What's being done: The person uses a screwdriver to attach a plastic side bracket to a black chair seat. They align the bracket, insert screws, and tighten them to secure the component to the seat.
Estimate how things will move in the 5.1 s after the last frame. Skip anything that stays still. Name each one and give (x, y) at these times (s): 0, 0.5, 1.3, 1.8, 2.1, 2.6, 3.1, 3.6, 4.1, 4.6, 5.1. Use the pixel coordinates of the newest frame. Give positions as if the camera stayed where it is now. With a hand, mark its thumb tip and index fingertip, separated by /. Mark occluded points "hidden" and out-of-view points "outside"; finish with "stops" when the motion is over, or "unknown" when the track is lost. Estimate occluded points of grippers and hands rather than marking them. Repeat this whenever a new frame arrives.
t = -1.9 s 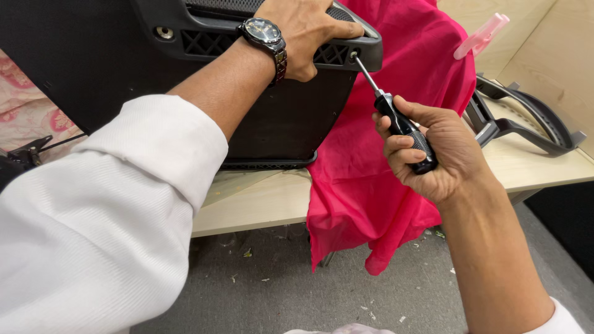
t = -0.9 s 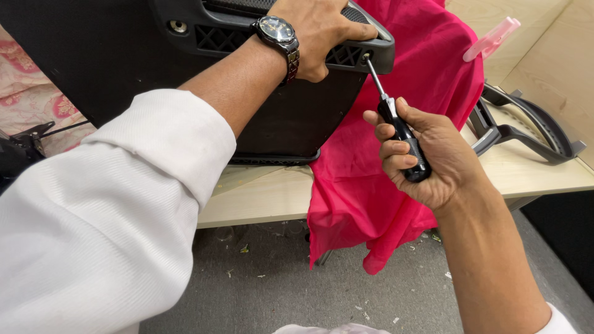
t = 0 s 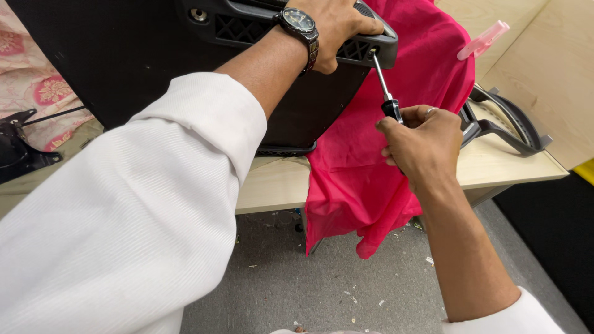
black-handled screwdriver: (391, 108) (392, 103) (398, 115) (388, 110) (387, 108) (393, 121) (386, 114) (396, 120) (385, 116) (388, 127) (384, 114)
black chair seat with side brackets: (186, 60) (182, 52) (180, 58) (179, 62) (173, 58) (175, 61) (178, 64) (179, 65) (184, 67) (179, 71) (179, 73)
left hand: (324, 57)/(379, 25) (323, 51)/(376, 22) (321, 59)/(375, 33) (318, 55)/(326, 39) (315, 64)/(321, 44) (318, 67)/(320, 50) (321, 71)/(328, 44) (319, 71)/(327, 46) (319, 70)/(325, 52) (312, 74)/(322, 47) (313, 72)/(325, 44)
right hand: (384, 119)/(391, 121) (390, 116)/(397, 105) (405, 103)/(395, 115) (385, 113)/(395, 113) (384, 112)/(392, 119) (397, 101)/(390, 120) (383, 119)/(387, 130) (403, 96)/(377, 112) (380, 123)/(384, 135) (388, 105)/(379, 122) (381, 125)/(385, 121)

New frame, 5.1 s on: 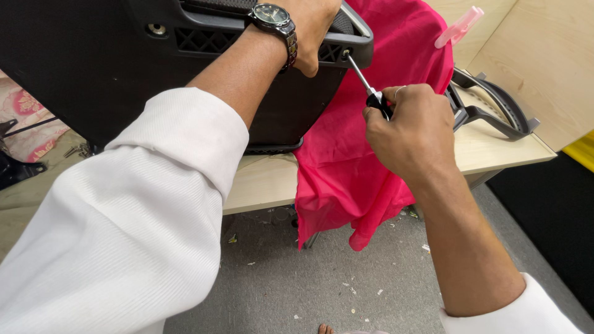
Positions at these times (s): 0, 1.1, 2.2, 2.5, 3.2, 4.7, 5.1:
black-handled screwdriver: (375, 101) (372, 123) (381, 116) (385, 115) (377, 102) (379, 93) (385, 99)
right hand: (372, 112)/(376, 108) (366, 102)/(362, 116) (377, 105)/(379, 113) (390, 92)/(383, 104) (372, 108)/(388, 102) (377, 99)/(386, 93) (393, 75)/(382, 90)

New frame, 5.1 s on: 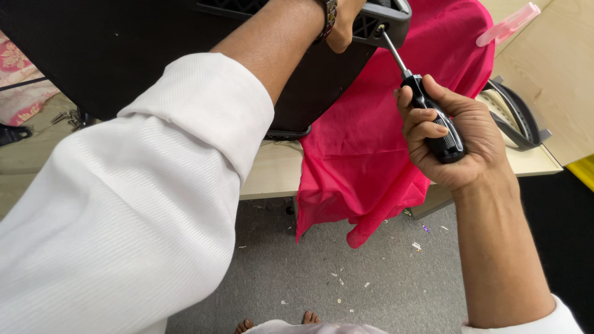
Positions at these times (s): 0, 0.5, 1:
right hand: (433, 74)/(418, 88) (408, 97)/(418, 95) (425, 80)/(416, 95)

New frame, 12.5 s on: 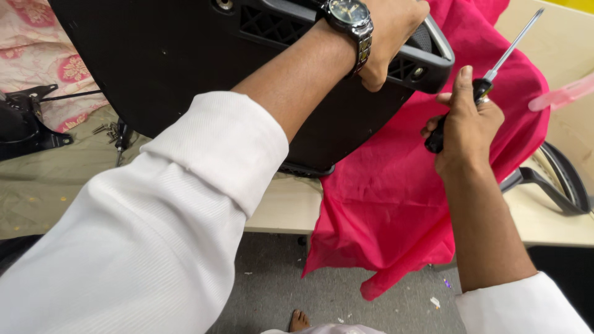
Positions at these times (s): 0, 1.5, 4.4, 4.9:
black-handled screwdriver: (479, 89) (260, 2) (301, 193) (248, 175)
black chair seat with side brackets: (232, 70) (208, 53) hidden (247, 74)
beige dotted cloth: (56, 181) (56, 181) (130, 166) (127, 169)
left hand: (362, 69)/(371, 54) outside (314, 210)/(308, 207) (248, 146)/(240, 156)
right hand: (468, 67)/(450, 100) (350, 49)/outside unknown

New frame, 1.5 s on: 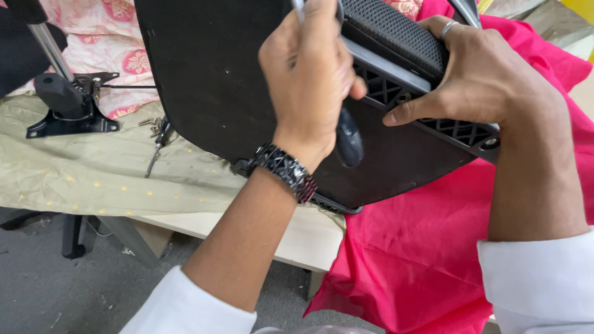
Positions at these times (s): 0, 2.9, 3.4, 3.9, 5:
black-handled screwdriver: (329, 88) (320, 236) (274, 206) (283, 215) hidden
black chair seat with side brackets: (269, 102) hidden (297, 116) (298, 119) (287, 146)
beige dotted cloth: (130, 172) (174, 178) (170, 181) stops
left hand: outside/(332, 52) (329, 258)/(325, 253) (281, 179)/(271, 186) (291, 189)/(281, 191) (203, 89)/(192, 81)

